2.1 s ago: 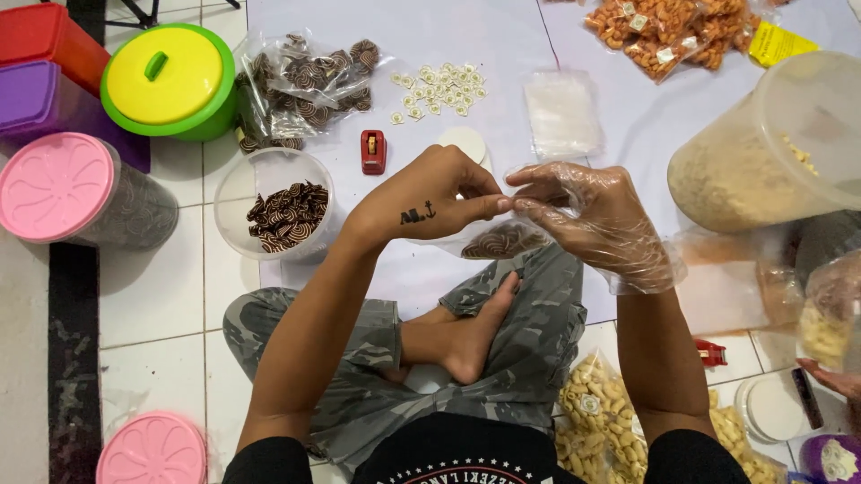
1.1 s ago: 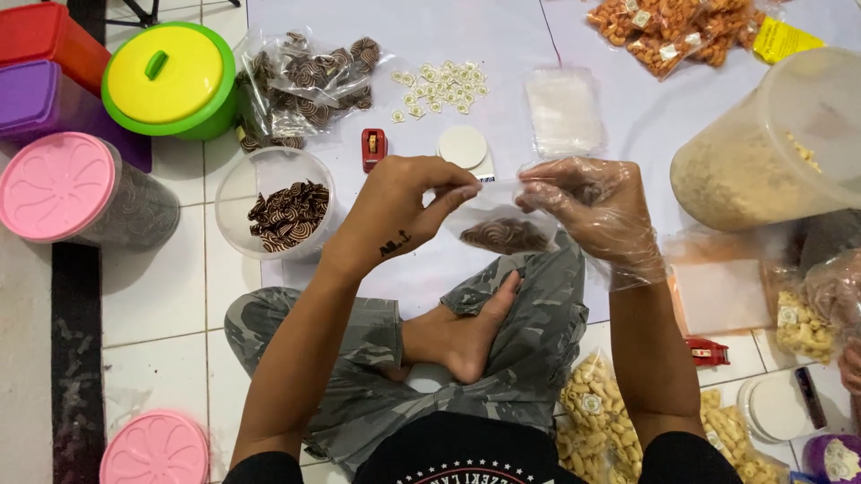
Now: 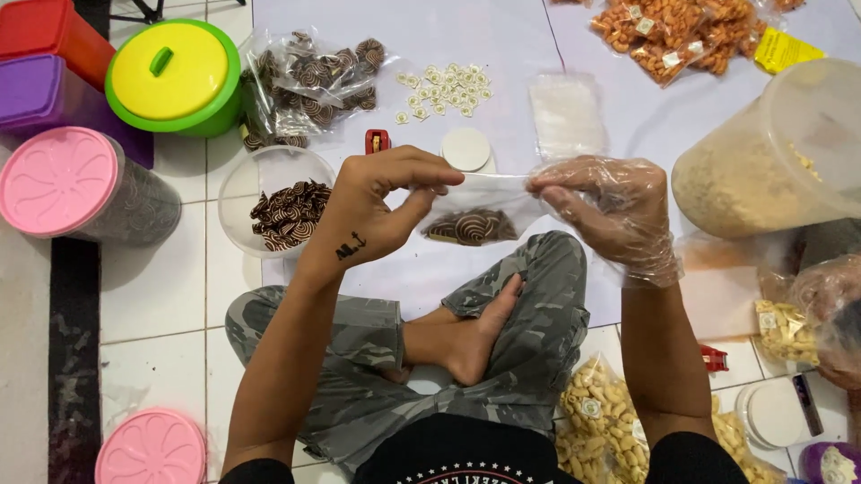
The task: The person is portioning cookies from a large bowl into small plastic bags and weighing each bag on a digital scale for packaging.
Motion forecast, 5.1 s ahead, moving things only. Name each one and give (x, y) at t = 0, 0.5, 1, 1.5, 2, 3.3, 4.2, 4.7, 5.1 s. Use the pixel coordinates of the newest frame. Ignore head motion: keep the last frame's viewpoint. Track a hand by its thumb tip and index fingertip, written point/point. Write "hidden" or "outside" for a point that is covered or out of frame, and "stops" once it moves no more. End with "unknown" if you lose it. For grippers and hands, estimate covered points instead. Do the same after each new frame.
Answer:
small clear bag of swirl cookies: (474, 215) (456, 222) (449, 226) (483, 217) (466, 215) (489, 227) (470, 217) (470, 204) (464, 207)
left hand: (430, 185)/(461, 180) (440, 178)/(452, 161) (435, 184)/(451, 171) (454, 206)/(457, 164) (428, 182)/(443, 178) (485, 201)/(492, 184) (435, 180)/(450, 184) (413, 174)/(430, 172) (409, 170)/(431, 174)
right hand: (544, 185)/(531, 184) (521, 210)/(523, 173) (487, 257)/(473, 189) (501, 192)/(495, 184) (513, 187)/(504, 181) (499, 190)/(492, 179) (526, 189)/(523, 185) (527, 180)/(530, 171) (529, 179)/(535, 172)

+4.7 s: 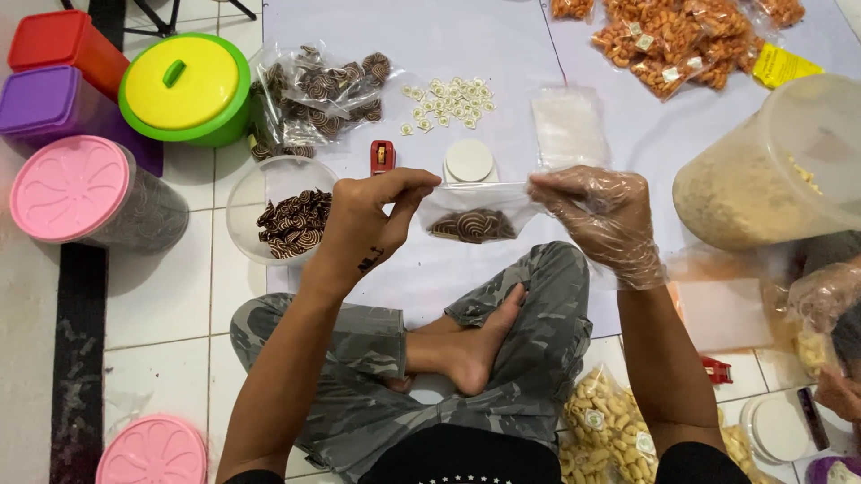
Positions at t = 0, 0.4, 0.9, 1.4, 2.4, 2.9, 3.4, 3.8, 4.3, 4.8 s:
small clear bag of swirl cookies: (475, 215) (469, 218) (465, 214) (470, 209) (457, 212) (460, 208) (463, 215) (461, 214) (463, 223) (455, 222)
left hand: (420, 185)/(436, 183) (417, 182)/(438, 186) (422, 181)/(429, 164) (429, 173)/(440, 163) (422, 180)/(435, 170) (426, 185)/(435, 168) (422, 181)/(437, 171) (428, 191)/(433, 173) stops
right hand: (531, 192)/(534, 184) (532, 192)/(539, 185) (530, 193)/(538, 168) (538, 185)/(542, 173) (526, 187)/(527, 179) (524, 181)/(527, 160) (526, 189)/(528, 181) (526, 198)/(530, 182) (525, 195)/(529, 187) (521, 201)/(523, 192)

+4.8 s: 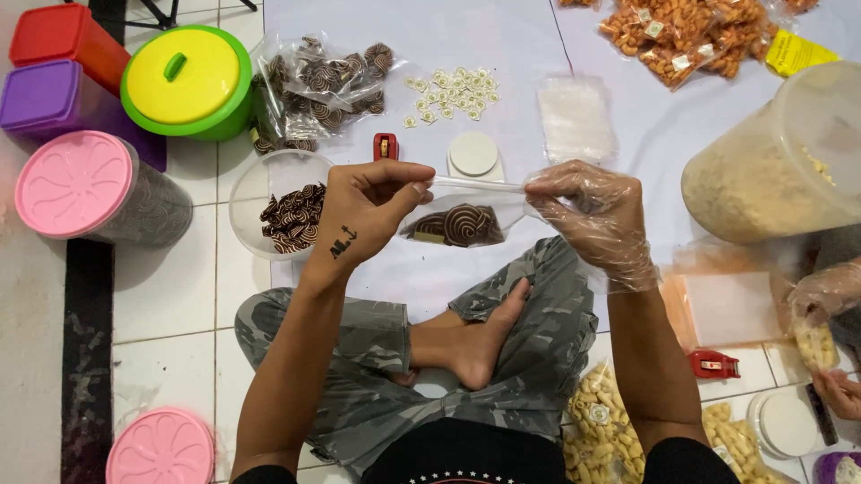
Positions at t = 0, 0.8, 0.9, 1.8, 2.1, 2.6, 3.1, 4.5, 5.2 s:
small clear bag of swirl cookies: (459, 216) (469, 212) (467, 210) (468, 217) (469, 212) (473, 222) (490, 220) (526, 217) (511, 235)
left hand: (422, 184)/(435, 173) (421, 173)/(431, 164) (419, 170)/(429, 161) (421, 173)/(430, 164) (430, 183)/(429, 157) (439, 193)/(439, 193) (467, 217)/(457, 179) (471, 205)/(470, 167) (496, 203)/(514, 201)
right hand: (526, 195)/(529, 185) (527, 188)/(531, 177) (529, 196)/(531, 180) (528, 196)/(532, 186) (526, 190)/(532, 185) (522, 193)/(522, 189) (523, 200)/(528, 203) (576, 197)/(579, 196) (561, 199)/(562, 190)

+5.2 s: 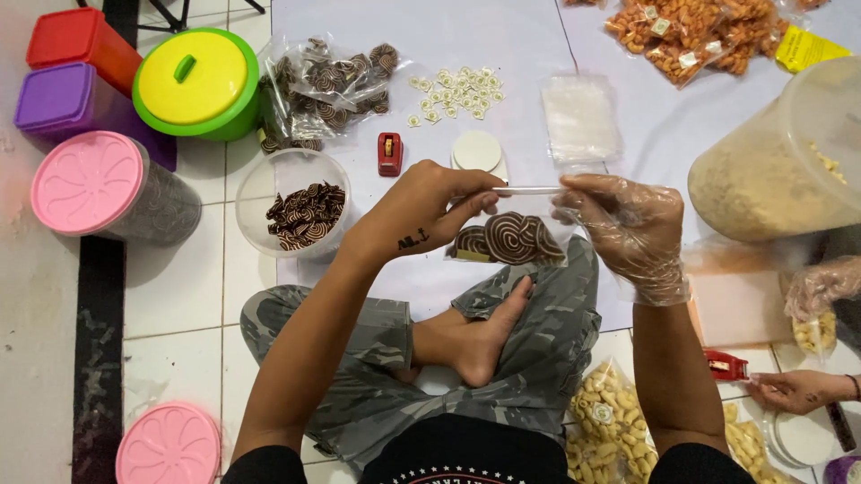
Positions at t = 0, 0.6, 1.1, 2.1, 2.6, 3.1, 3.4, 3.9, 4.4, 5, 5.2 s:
small clear bag of swirl cookies: (509, 230) (508, 222) (495, 229) (496, 216) (492, 209) (487, 204) (481, 209) (468, 227) (479, 224) (465, 213) (458, 230)
left hand: (493, 198)/(511, 196) (480, 200)/(486, 188) (465, 205)/(472, 200) (447, 191)/(457, 181) (451, 201)/(456, 172) (450, 171)/(454, 177) (453, 182)/(457, 183) (454, 191)/(460, 196) (450, 191)/(456, 196) (440, 196)/(446, 198) (446, 204)/(451, 206)
right hand: (558, 194)/(559, 185) (565, 210)/(563, 201) (549, 205)/(552, 191) (568, 202)/(573, 184) (554, 195)/(560, 187) (560, 185)/(561, 190) (552, 197)/(552, 194) (481, 209)/(491, 208) (528, 208)/(531, 213) (527, 220)/(534, 184) (465, 221)/(469, 209)

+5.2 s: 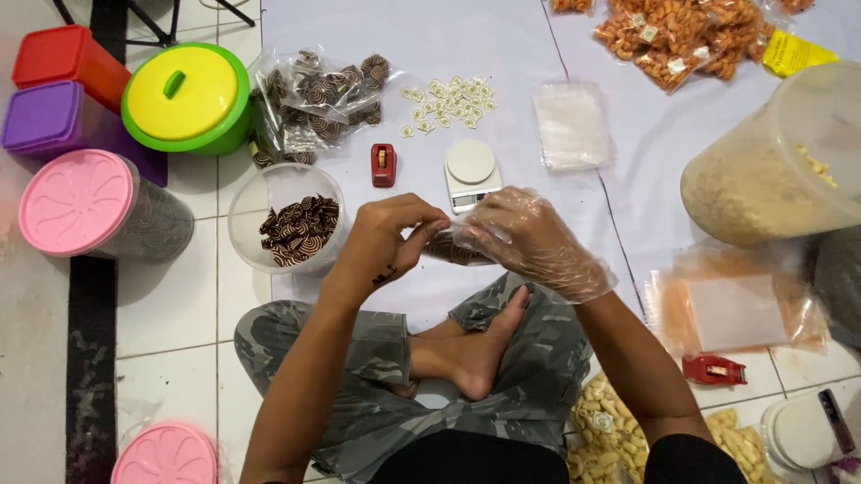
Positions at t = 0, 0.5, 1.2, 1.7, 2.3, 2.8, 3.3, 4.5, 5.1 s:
small clear bag of swirl cookies: (455, 246) (460, 261) (455, 258) (462, 259) (458, 255) (462, 254) (498, 214) (473, 242) (478, 258)
left hand: (442, 220)/(447, 222) (443, 240)/(446, 243) (451, 238)/(449, 245) (457, 249)/(458, 232) (446, 238)/(447, 239) (453, 243)/(454, 226) (359, 254)/(353, 221) (462, 221)/(464, 217) (468, 231)/(469, 233)
right hand: (461, 236)/(465, 224) (472, 245)/(472, 246) (468, 247)/(470, 245) (469, 237)/(474, 240) (503, 221)/(493, 208) (468, 233)/(470, 235) (520, 185)/(519, 189) (485, 234)/(482, 220) (496, 234)/(492, 235)

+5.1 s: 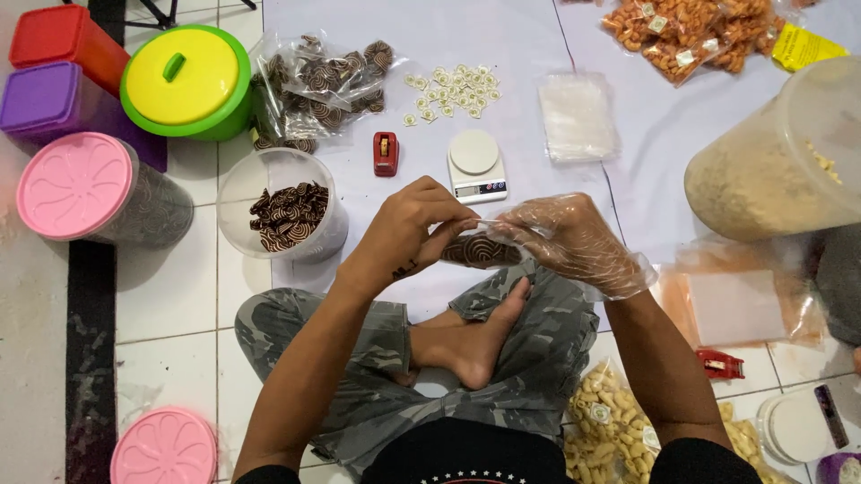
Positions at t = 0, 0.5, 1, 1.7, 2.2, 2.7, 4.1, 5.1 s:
small clear bag of swirl cookies: (482, 247) (481, 239) (494, 247) (480, 232) (491, 214) (486, 213) (485, 220) (477, 227)
left hand: (472, 220)/(473, 222) (462, 215)/(466, 218) (484, 232)/(487, 231) (413, 185)/(413, 169) (382, 152)/(378, 164) (382, 163)/(386, 170) (390, 166)/(389, 173) (399, 177)/(399, 180)
right hand: (500, 223)/(497, 224) (535, 221)/(532, 228) (529, 243)/(528, 196) (496, 226)/(495, 223) (512, 209)/(513, 212) (507, 207)/(505, 211) (506, 214)/(507, 217) (497, 219)/(497, 224)

